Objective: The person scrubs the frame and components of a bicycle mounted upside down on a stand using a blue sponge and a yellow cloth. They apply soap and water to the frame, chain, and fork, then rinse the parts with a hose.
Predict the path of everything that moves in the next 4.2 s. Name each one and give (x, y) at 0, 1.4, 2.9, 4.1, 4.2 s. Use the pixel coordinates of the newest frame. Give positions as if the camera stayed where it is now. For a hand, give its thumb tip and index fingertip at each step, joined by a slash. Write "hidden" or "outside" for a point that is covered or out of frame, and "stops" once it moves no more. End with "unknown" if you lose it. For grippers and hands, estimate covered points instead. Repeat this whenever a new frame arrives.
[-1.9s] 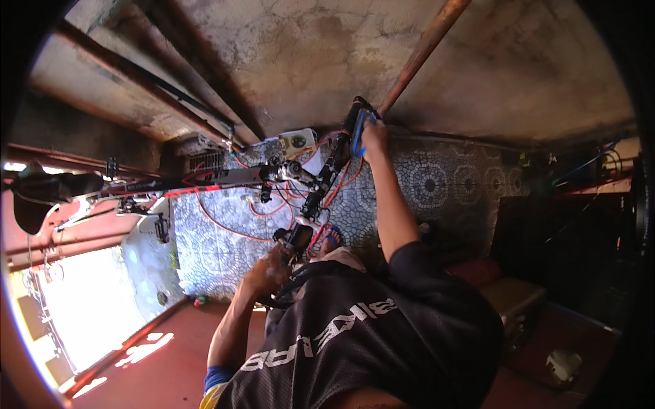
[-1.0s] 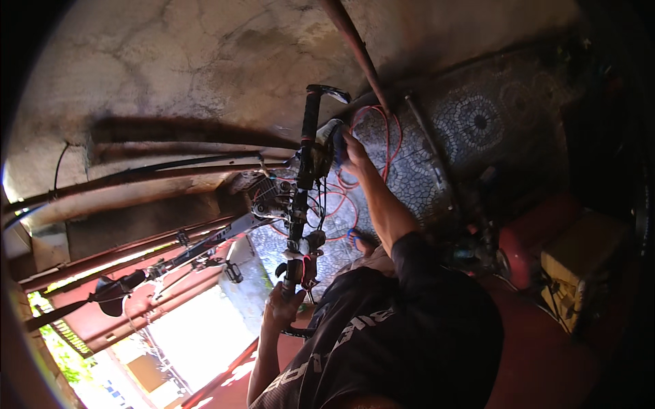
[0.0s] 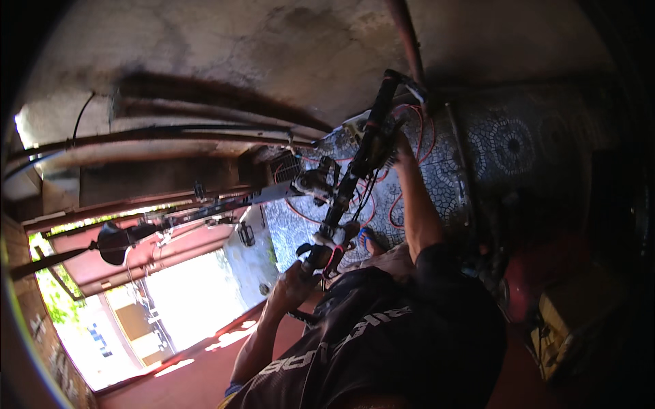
blue scrub brush: (390, 135) (217, 205) (199, 226) (200, 220) (206, 221)
black and red bicycle frame: (227, 207) (209, 235) (206, 231) stops
left hand: (315, 278)/(307, 270) (178, 250)/(177, 252) (189, 228)/(185, 227) (187, 226)/(187, 223) (187, 225)/(187, 222)
right hand: (387, 122)/(374, 121) (213, 209)/(215, 197) (205, 232)/(200, 228) (208, 228)/(201, 225) (213, 228)/(204, 223)

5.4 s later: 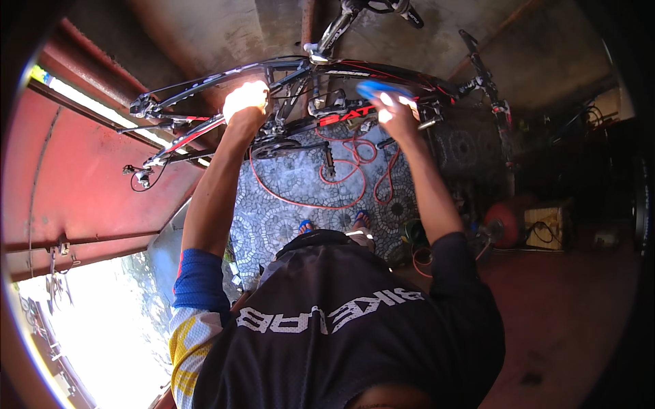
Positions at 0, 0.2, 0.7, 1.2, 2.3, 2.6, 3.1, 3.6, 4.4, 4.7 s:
blue scrub brush: (384, 91) (355, 84) (406, 89) (348, 80) (350, 72) (406, 81) (442, 89) (420, 101) (303, 119) (347, 81)
black and red bicycle frame: (319, 108) (323, 107) (324, 106) (322, 108) (324, 99) (329, 96) (334, 98) (329, 93) (317, 99) (314, 101)
right hand: (372, 101)/(372, 95) (348, 98)/(346, 91) (384, 97)/(382, 90) (341, 96)/(337, 88) (357, 77)/(358, 75) (401, 74)/(398, 79) (447, 86)/(443, 88) (416, 86)/(413, 92) (305, 118)/(314, 112) (343, 81)/(351, 77)

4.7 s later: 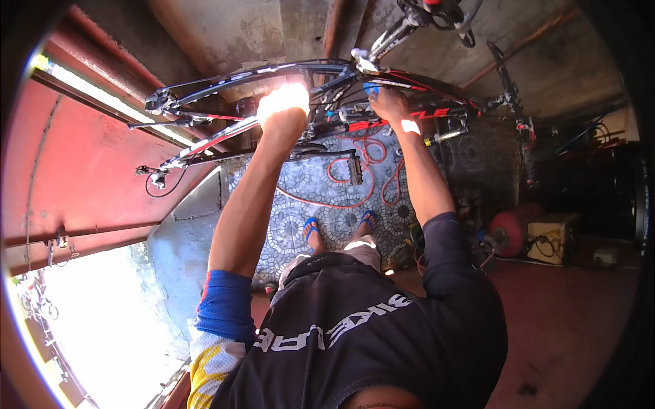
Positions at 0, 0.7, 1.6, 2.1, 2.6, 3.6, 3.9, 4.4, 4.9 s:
blue scrub brush: (372, 91) (368, 98) (339, 109) (379, 104) (382, 123) (388, 114) (377, 114) (368, 113) (382, 108)
left hand: (299, 101)/(295, 100) (298, 103)/(298, 103) (300, 101)/(300, 102) (300, 103)/(295, 108) (288, 103)/(283, 103) (281, 118)/(274, 105) (281, 121)/(275, 104) (284, 116)/(277, 104) (284, 114)/(279, 102)
right hand: (370, 91)/(376, 87) (352, 99)/(362, 103) (343, 110)/(350, 109) (379, 93)/(386, 93) (382, 121)/(391, 118) (391, 119)/(384, 111) (379, 109)/(384, 101) (375, 120)/(367, 108) (382, 116)/(379, 109)

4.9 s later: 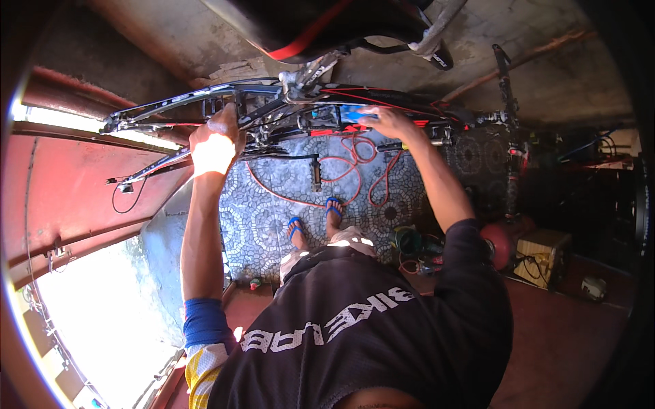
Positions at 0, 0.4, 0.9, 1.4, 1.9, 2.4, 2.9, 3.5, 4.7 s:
blue scrub brush: (357, 113) (356, 111) (334, 119) (347, 131) (332, 147) (330, 118) (364, 125) (356, 124) (386, 205)
black and red bicycle frame: (310, 121) (311, 120) (312, 119) (313, 119) (313, 121) (320, 122) (317, 116) (316, 118) (308, 149)
left hand: (236, 128)/(231, 115) (240, 127)/(234, 116) (241, 127)/(234, 116) (243, 124)/(237, 112) (248, 123)/(241, 120) (253, 123)/(245, 121) (250, 119)/(240, 119) (247, 116)/(238, 121) (264, 141)/(242, 138)
right hand: (356, 124)/(355, 114) (356, 117)/(354, 108) (343, 122)/(342, 116) (343, 137)/(351, 127) (323, 155)/(339, 135) (321, 134)/(331, 122) (350, 138)/(363, 126) (352, 131)/(360, 123) (384, 211)/(384, 206)

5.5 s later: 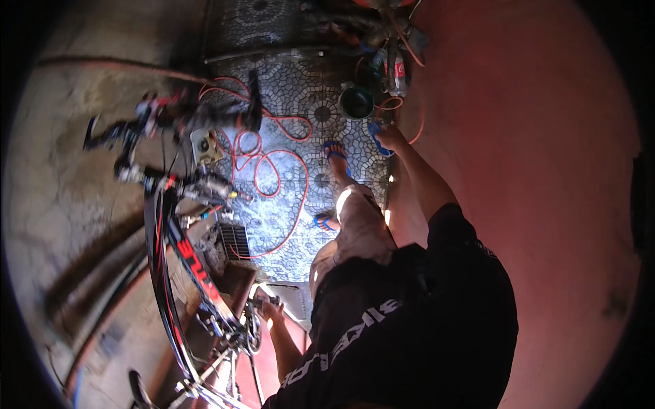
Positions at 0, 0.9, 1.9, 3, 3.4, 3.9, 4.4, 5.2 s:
yellow sponge cloth: hidden hidden (306, 162) (259, 332) (263, 340) (275, 334) (268, 307) (280, 312)
black and red bicycle frame: (205, 297) (172, 291) (218, 313) (213, 318) (212, 315) (220, 315) (223, 304) (226, 306)
left hand: (263, 294)/(262, 296) (261, 293)/(258, 291) (252, 308)/(258, 299) (258, 338)/(249, 325) (258, 335)/(251, 324) (262, 332)/(255, 320) (260, 316)/(253, 302) (260, 325)/(255, 307)
right hand: (372, 135)/(376, 133) (354, 125)/(355, 114) (316, 153)/(300, 147) (271, 331)/(257, 326) (274, 339)/(263, 333) (283, 331)/(273, 330) (280, 300)/(274, 297) (295, 308)/(291, 304)

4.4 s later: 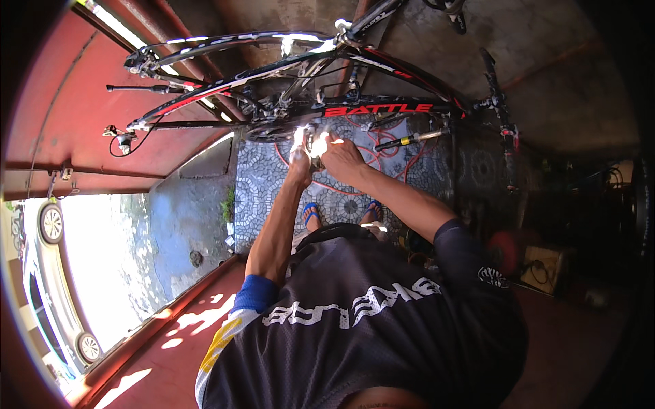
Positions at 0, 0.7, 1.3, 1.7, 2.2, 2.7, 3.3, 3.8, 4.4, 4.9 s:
yellow sponge cloth: (318, 149) (321, 163) (318, 179) (318, 183) (360, 159) (327, 154) (339, 147) (342, 139) (337, 157) (332, 158)
left hand: (302, 136)/(315, 131) (294, 134)/(311, 133) (286, 136)/(304, 136) (300, 142)/(308, 134) (303, 139)/(308, 140) (301, 129)/(314, 136) (297, 120)/(313, 124) (303, 121)/(318, 125) (306, 128)/(317, 132) (304, 129)/(318, 135)
right hand: (331, 167)/(331, 160) (329, 183)/(330, 179) (318, 172)/(315, 170) (316, 179)/(310, 178) (365, 155)/(359, 146) (328, 170)/(331, 160) (345, 145)/(345, 138) (337, 145)/(339, 129) (332, 157)/(335, 145) (336, 166)/(336, 149)

